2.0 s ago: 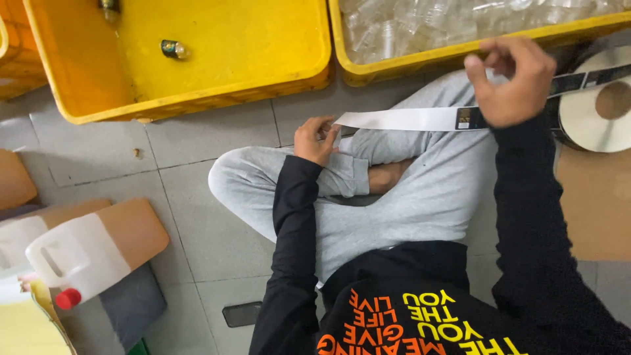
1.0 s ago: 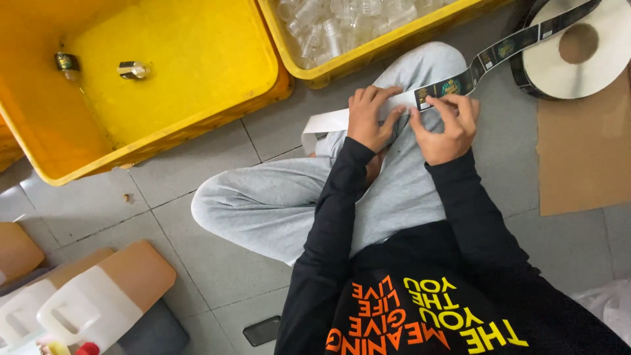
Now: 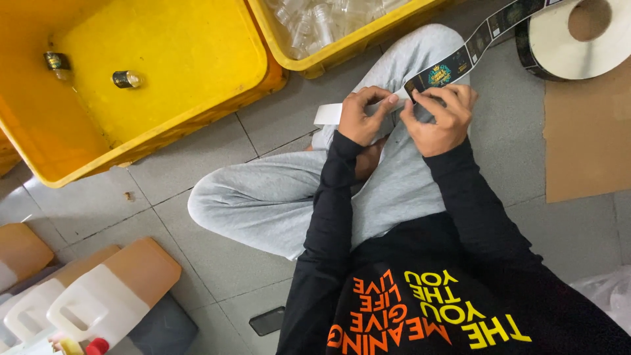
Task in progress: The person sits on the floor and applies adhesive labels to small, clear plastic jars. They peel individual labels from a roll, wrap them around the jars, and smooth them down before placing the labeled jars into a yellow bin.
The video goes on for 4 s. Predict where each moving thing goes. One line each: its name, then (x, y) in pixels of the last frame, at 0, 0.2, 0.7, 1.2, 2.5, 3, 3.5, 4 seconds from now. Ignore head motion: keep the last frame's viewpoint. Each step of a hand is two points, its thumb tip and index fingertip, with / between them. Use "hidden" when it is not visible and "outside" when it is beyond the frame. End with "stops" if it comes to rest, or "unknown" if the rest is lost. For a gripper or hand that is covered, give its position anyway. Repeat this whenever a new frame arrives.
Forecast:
label strip with white backing: (401, 96) (399, 97) (398, 97) (397, 98) (394, 99) (395, 107) (397, 107) (392, 104)
black printed label: (439, 75) (438, 74) (439, 72) (441, 71) (435, 73) (433, 76) (437, 77) (441, 89)
left hand: (396, 97)/(394, 99) (394, 97)/(393, 98) (394, 99)/(393, 99) (394, 100)/(393, 97) (394, 103)/(389, 109) (392, 109)/(388, 110) (386, 109)/(383, 110) (363, 113)/(359, 114)
right hand: (412, 98)/(411, 92) (413, 96)/(412, 92) (410, 101)/(413, 98) (418, 97)/(421, 95) (407, 101)/(412, 97) (408, 106)/(409, 106) (419, 104)/(420, 106) (464, 92)/(464, 85)

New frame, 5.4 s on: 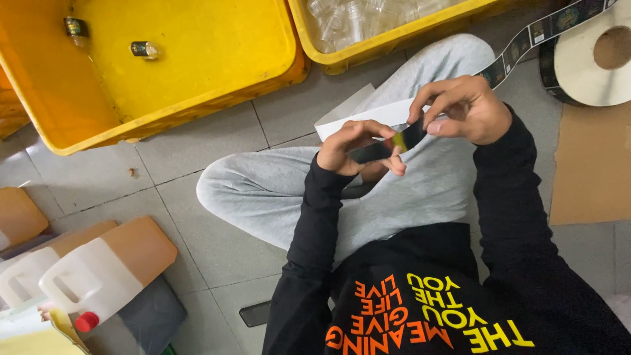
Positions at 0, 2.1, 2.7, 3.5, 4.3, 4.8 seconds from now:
black printed label: (394, 144) (328, 139) (343, 145) (348, 139) (357, 130) (366, 189)
small clear plastic jar: hidden (443, 12) (421, 77) (404, 97) (404, 120) (414, 167)
left hand: (359, 125)/(390, 135) (309, 155)/(320, 136) (325, 167)/(333, 138) (331, 169)/(334, 145) (345, 164)/(341, 142) (357, 221)/(350, 205)
right hand: (431, 129)/(428, 128) (483, 4)/outside (442, 68)/(398, 62) (416, 117)/(397, 76) (405, 147)/(416, 102) (423, 190)/(427, 154)

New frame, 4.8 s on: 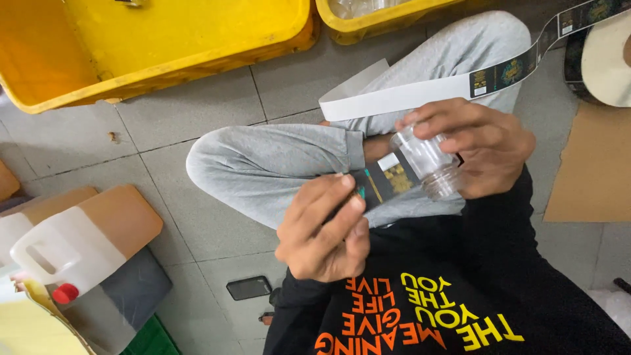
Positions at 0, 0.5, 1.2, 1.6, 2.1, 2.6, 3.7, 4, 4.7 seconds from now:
black printed label: (377, 183) (379, 196) (376, 201) (379, 200) (382, 200) (384, 201) (385, 201) (391, 196) (396, 181)
small clear plastic jar: (427, 161) (427, 180) (426, 187) (425, 189) (424, 189) (425, 191) (427, 190) (428, 187) (427, 173)
left hand: (363, 217)/(359, 200) (366, 232)/(363, 215) (363, 237)/(358, 221) (365, 237)/(360, 221) (367, 237)/(365, 219) (370, 240)/(367, 220) (372, 231)/(371, 215) (381, 227)/(379, 212) (389, 211)/(387, 198)
right hand: (433, 186)/(445, 149) (419, 206)/(440, 177) (419, 207)/(433, 186) (421, 206)/(433, 189) (423, 204)/(431, 193) (428, 199)/(432, 197) (418, 202)/(426, 196) (412, 213)/(436, 186) (417, 206)/(441, 173)

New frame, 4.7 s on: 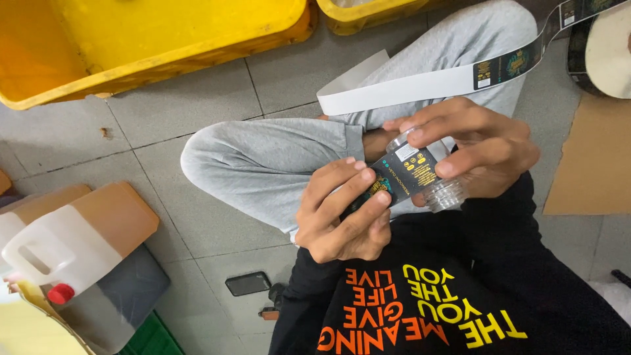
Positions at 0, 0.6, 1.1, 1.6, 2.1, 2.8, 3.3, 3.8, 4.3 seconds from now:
black printed label: (394, 177) (401, 167) (409, 162) (410, 164) (414, 155) (409, 170) (415, 169) (395, 159) (400, 170)
small clear plastic jar: (427, 170) (425, 166) (427, 164) (428, 172) (427, 171) (436, 167) (442, 140) (420, 136) (422, 145)
left hand: (388, 208)/(385, 195) (392, 199)/(391, 189) (399, 200)/(398, 189) (404, 201)/(402, 188) (406, 189)/(399, 174) (421, 205)/(407, 171) (446, 223)/(397, 175) (399, 182)/(392, 180) (406, 191)/(397, 186)
right hand: (416, 203)/(441, 169) (415, 203)/(441, 156) (421, 207)/(449, 151) (424, 218)/(448, 153) (410, 211)/(444, 149) (407, 206)/(408, 135) (462, 158)/(418, 118) (423, 168)/(430, 125) (427, 183)/(439, 131)

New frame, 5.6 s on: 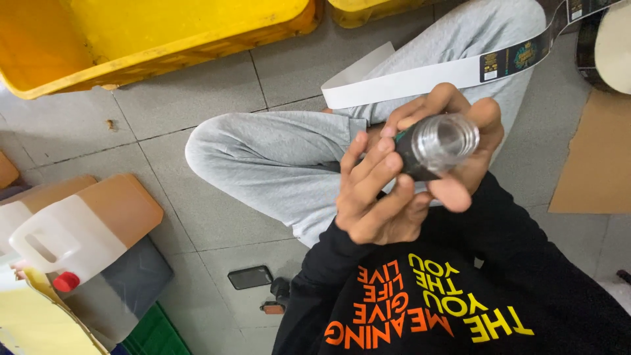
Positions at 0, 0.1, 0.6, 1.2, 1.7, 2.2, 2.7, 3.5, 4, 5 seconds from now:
label strip with white backing: (416, 82) (416, 82) (416, 82) (416, 82) (400, 93) (418, 90) (427, 88) (446, 86) (426, 96) (429, 104)
black printed label: (410, 156) (405, 151) (401, 157) (327, 168) (207, 27) outside outside stops
small clear plastic jar: (436, 147) (433, 146) (428, 159) (349, 162) (210, 22) outside outside stops
black printed label: (515, 58) (515, 58) (515, 58) (515, 58) (515, 58) (515, 58) (501, 69) (509, 67) (488, 69) (491, 70)
left hand: (428, 191)/(413, 178) (431, 192)/(420, 173) (418, 195)/(396, 184) (390, 176)/(370, 126) (250, 40)/(225, 13) outside (341, 67)/(335, 60) (438, 90)/(432, 87) (420, 101)/(412, 104) (414, 110)/(405, 109)
right hand: (434, 213)/(454, 137) (449, 208)/(447, 133) (437, 196)/(433, 119) (395, 180)/(379, 122) (428, 108)/(426, 69) (451, 93)/(455, 67) (467, 77)/(485, 68) (459, 85)/(476, 76) (433, 95)/(447, 85) (445, 112)/(454, 93)

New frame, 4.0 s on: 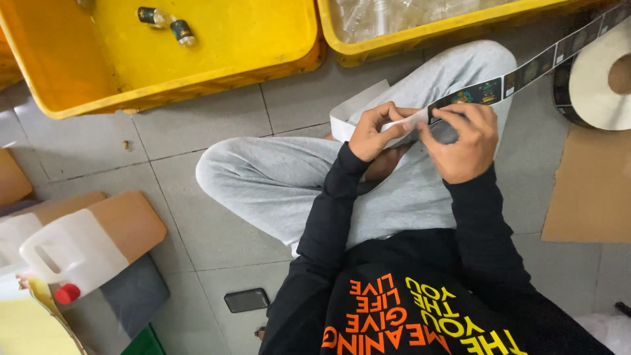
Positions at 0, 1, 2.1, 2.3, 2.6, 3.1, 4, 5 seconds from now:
label strip with white backing: (416, 120) (420, 127) (416, 127) (421, 117) (422, 112) (410, 136) stops
black printed label: (466, 98) (469, 98) (465, 104) (488, 105) (570, 81) (445, 140) (392, 163) (363, 171)
left hand: (411, 125)/(404, 128) (405, 133)/(397, 132) (393, 134)/(384, 133) (380, 131)/(372, 132) (373, 128)/(369, 128) (332, 108)/(361, 97) (398, 185)/(394, 142) (363, 165)/(369, 139)
right hand: (422, 120)/(434, 111) (433, 135)/(440, 118) (461, 126)/(465, 118) (500, 112)/(503, 106) (618, 106)/(619, 96) (486, 151)/(485, 140) (423, 159)/(418, 150) outside/(440, 6)

